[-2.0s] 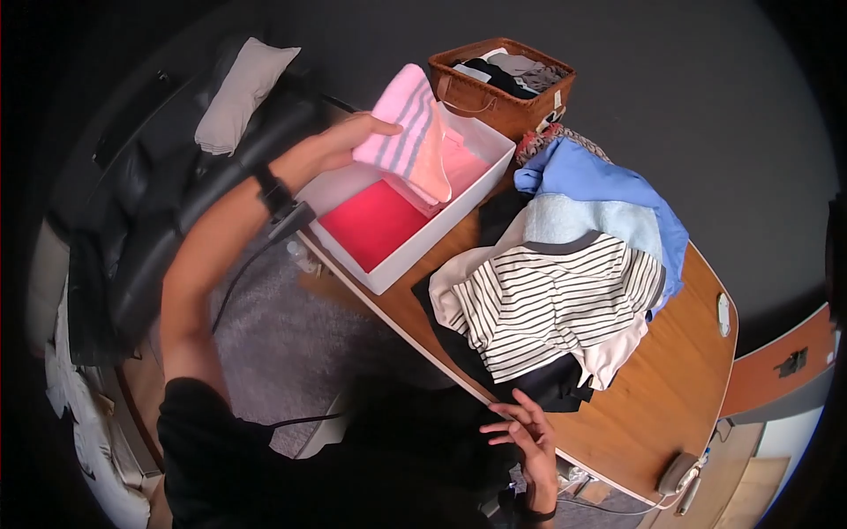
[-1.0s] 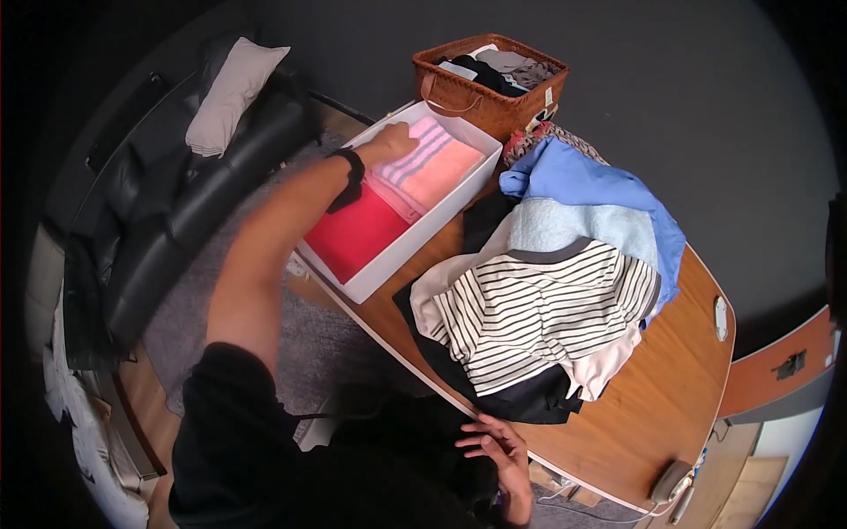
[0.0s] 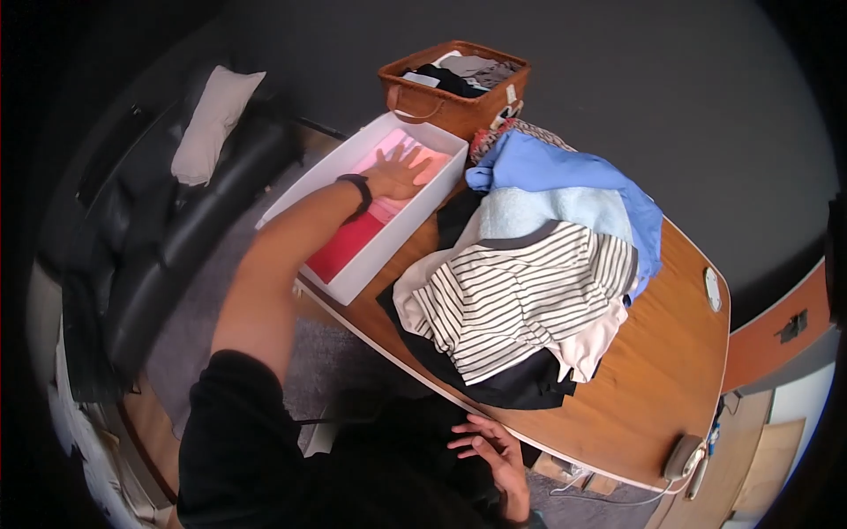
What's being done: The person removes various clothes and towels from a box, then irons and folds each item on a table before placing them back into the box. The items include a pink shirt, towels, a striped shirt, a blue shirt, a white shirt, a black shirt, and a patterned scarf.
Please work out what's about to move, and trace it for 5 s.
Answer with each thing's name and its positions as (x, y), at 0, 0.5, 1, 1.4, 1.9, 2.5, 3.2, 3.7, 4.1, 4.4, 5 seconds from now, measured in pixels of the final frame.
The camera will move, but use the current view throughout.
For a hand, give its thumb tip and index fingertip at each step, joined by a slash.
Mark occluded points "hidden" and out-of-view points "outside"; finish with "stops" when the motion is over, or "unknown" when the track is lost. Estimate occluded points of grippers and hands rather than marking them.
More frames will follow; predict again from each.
black and white striped shirt: (519, 294) (519, 294) (538, 295) (579, 336) (543, 439) (699, 374) (657, 392) (660, 392) (656, 396) stops
left hand: (429, 189)/(427, 161) (480, 286)/(500, 248) (555, 249)/(549, 234) (633, 309)/(631, 294) (553, 516)/(602, 495) (744, 310)/(743, 301) (603, 391)/(629, 396) (620, 380)/(628, 384) (621, 383)/(636, 388) (601, 377)/(629, 376) (605, 368)/(604, 363)
right hand: (473, 438)/(468, 416) (488, 449)/(484, 427) (502, 458)/(500, 435) (574, 449)/(581, 427) (575, 495)/(588, 476) (776, 408)/(767, 403) (631, 483)/(647, 464) (647, 479)/(653, 467) (645, 487)/(650, 482) (640, 489)/(645, 482) (637, 472)/(653, 467)

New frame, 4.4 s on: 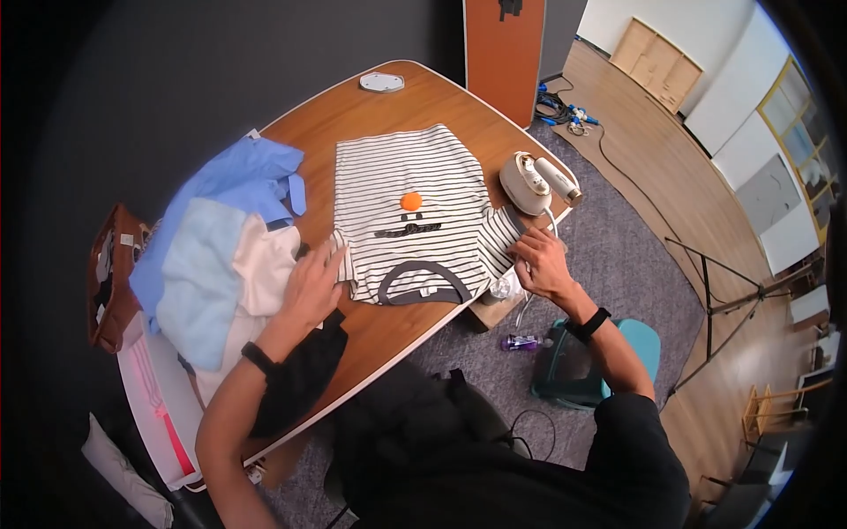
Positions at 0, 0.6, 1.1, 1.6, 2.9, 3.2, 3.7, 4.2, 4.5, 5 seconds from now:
black and white striped shirt: (410, 212) (410, 213) (415, 214) (419, 215) (428, 219) (427, 216) (428, 212) (425, 196) (423, 198) (421, 208)
small white iron: (528, 183) (528, 183) (528, 183) (552, 184) (548, 163) (548, 163) (548, 163) (548, 163) (548, 163) (535, 173)
left hand: (336, 281)/(345, 251) (324, 277)/(322, 274) (491, 304)/(493, 254) (516, 274)/(514, 235) (512, 294)/(525, 258) (508, 305)/(525, 259) (398, 276)/(372, 235) (417, 270)/(409, 228) (457, 335)/(467, 285) (454, 327)/(463, 276)
right hand: (521, 259)/(514, 252) (488, 262)/(501, 235) (538, 186)/(544, 154) (566, 186)/(565, 154) (495, 137)/(490, 123) (478, 157)/(475, 146) (453, 169)/(469, 146) (459, 167)/(475, 146) (468, 222)/(483, 191) (519, 165)/(528, 136)

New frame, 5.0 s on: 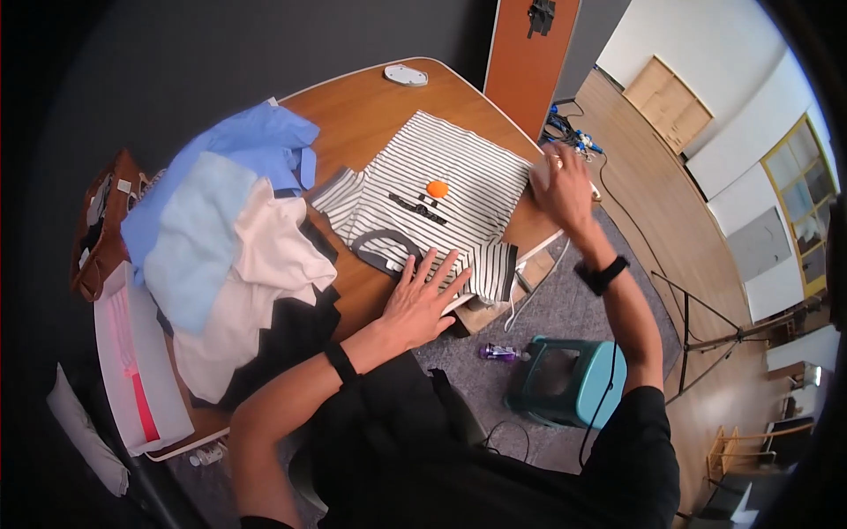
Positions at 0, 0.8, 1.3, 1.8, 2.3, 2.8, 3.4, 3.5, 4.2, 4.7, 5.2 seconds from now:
small white iron: (548, 183) (510, 214) (536, 190) (527, 171) (533, 167) (501, 165) (508, 135) (482, 145) (475, 112) (417, 120) (460, 119)
left hand: (450, 318)/(467, 269) (463, 301)/(483, 259) (446, 309)/(484, 265) (445, 315)/(484, 268) (444, 318)/(483, 269) (442, 318)/(483, 269) (443, 316)/(483, 270) (443, 311)/(483, 268) (449, 315)/(484, 268) (460, 303)/(484, 269) (457, 311)/(485, 270)
right hand: (534, 172)/(547, 147) (522, 220)/(528, 194) (534, 195)/(553, 176) (524, 178)/(537, 155) (528, 171)/(545, 155) (502, 169)/(515, 144) (502, 141)/(515, 121) (483, 149)/(493, 125) (469, 115)/(480, 96) (414, 125)/(426, 102) (460, 124)/(469, 105)

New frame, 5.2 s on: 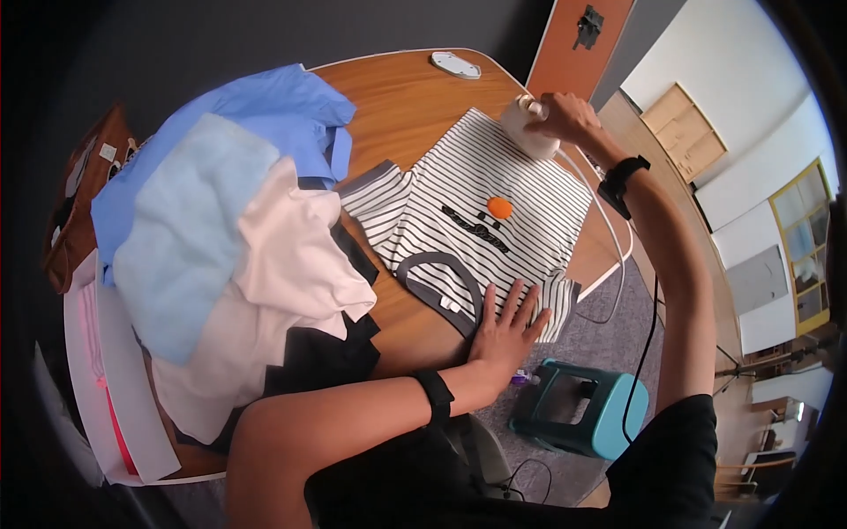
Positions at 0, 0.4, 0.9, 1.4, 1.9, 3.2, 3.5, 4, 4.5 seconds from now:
black and white striped shirt: (490, 217) (491, 219) (488, 228) (503, 230) hidden (498, 239) (499, 233) stops
small white iron: (531, 127) (584, 151) (543, 244) (571, 269) (597, 298) (589, 239) (569, 209) (611, 237) (637, 223)
left hand: (509, 352)/(548, 309) (497, 356)/(547, 307) (476, 381)/(501, 320) (477, 388)/(498, 318) unknown
right hand: (531, 133)/(540, 112) (578, 154)/(587, 136) (549, 258)/(563, 216) (577, 290)/(592, 251) (605, 314)/(620, 277) (593, 252)/(610, 220) (571, 216)/(584, 186) (611, 237)/(626, 233) (639, 227)/(655, 218)

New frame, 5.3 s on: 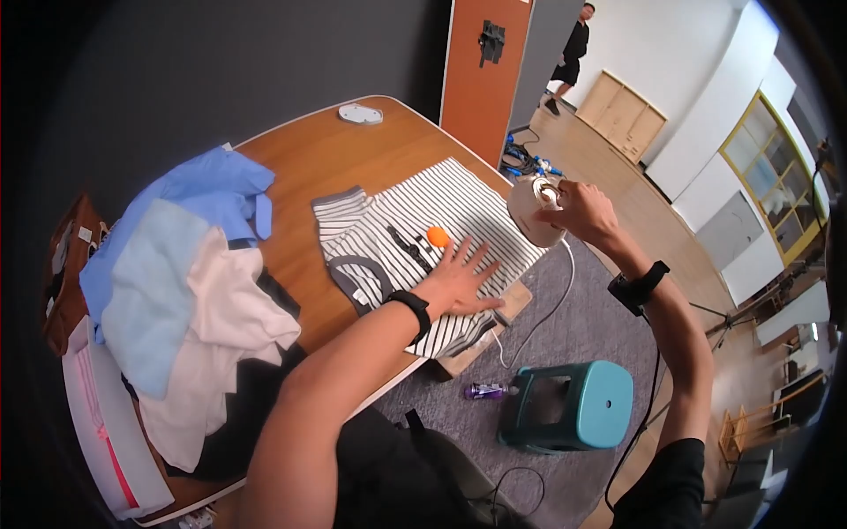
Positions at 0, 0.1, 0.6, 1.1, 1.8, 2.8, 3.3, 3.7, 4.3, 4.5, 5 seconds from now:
black and white striped shirt: (427, 245) (431, 248) (426, 260) hidden hidden (405, 273) (406, 279) (406, 278) (410, 294) (398, 325) (393, 300)
small white iron: (536, 209) (529, 204) (378, 216) (354, 195) (401, 191) (520, 200) stops
left hand: (500, 305)/(496, 261) (500, 320)/(503, 276) (434, 367)/(421, 308) unknown
right hand: (541, 217)/(558, 195) (534, 211)/(549, 187) (382, 228)/(395, 194) (349, 205)/(364, 178) (396, 197)/(412, 173) (518, 202)/(536, 192) (447, 320)/(447, 296) (382, 395)/(368, 362) (506, 355)/(498, 346) (510, 367)/(499, 361) (494, 266)/(488, 266)

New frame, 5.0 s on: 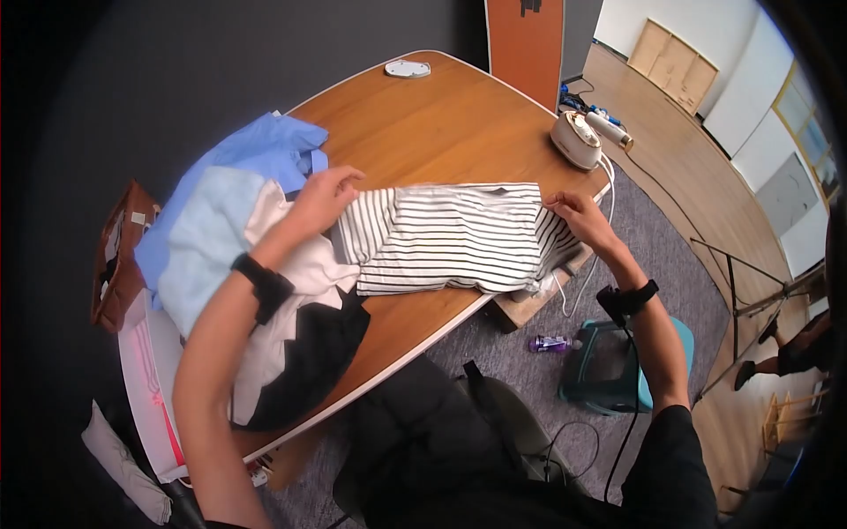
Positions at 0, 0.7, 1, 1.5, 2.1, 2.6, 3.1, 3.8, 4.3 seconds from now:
black and white striped shirt: (453, 239) (452, 227) (451, 225) (468, 232) (475, 228) (485, 231) (485, 245) (424, 228) (439, 238)
left hand: (356, 193)/(360, 178) (340, 215)/(347, 196) (406, 289)/(416, 269) (382, 318)/(392, 312) (508, 311)/(501, 255) (513, 276)/(510, 268) (506, 303)/(503, 295) (423, 255)/(434, 260) (411, 255)/(422, 251)
right hand: (554, 204)/(548, 204) (543, 190)/(549, 172) (528, 271)/(526, 254) (566, 271)/(553, 251) (559, 253)/(561, 250) (583, 276)/(581, 274) (584, 257)/(580, 259) (447, 272)/(460, 258) (471, 293)/(468, 276)

